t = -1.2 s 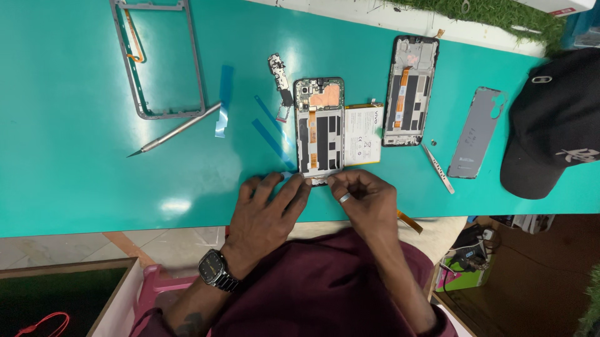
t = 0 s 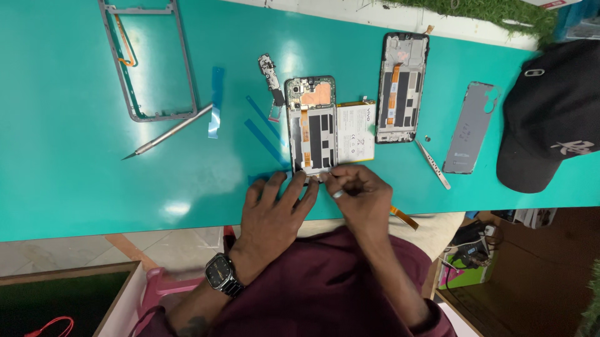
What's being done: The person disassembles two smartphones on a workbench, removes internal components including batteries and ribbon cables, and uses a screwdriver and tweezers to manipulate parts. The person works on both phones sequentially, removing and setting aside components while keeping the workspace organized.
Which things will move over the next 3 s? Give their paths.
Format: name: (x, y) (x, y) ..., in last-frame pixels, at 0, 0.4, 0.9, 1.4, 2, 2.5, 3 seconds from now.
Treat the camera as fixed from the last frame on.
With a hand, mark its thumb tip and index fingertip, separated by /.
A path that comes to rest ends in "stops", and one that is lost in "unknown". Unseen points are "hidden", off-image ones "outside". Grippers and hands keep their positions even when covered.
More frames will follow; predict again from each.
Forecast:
left hand: (296, 202)/(312, 181) (295, 198)/(313, 182) (299, 198)/(319, 180) (291, 197)/(318, 176) (279, 196)/(307, 170) (269, 195)/(306, 172) (281, 194)/(308, 171)
right hand: (330, 179)/(335, 173) (333, 180)/(338, 175) (331, 178)/(340, 182) (411, 174)/(416, 183) (459, 167)/(464, 166) (407, 139)/(408, 132) (391, 175)/(393, 168)

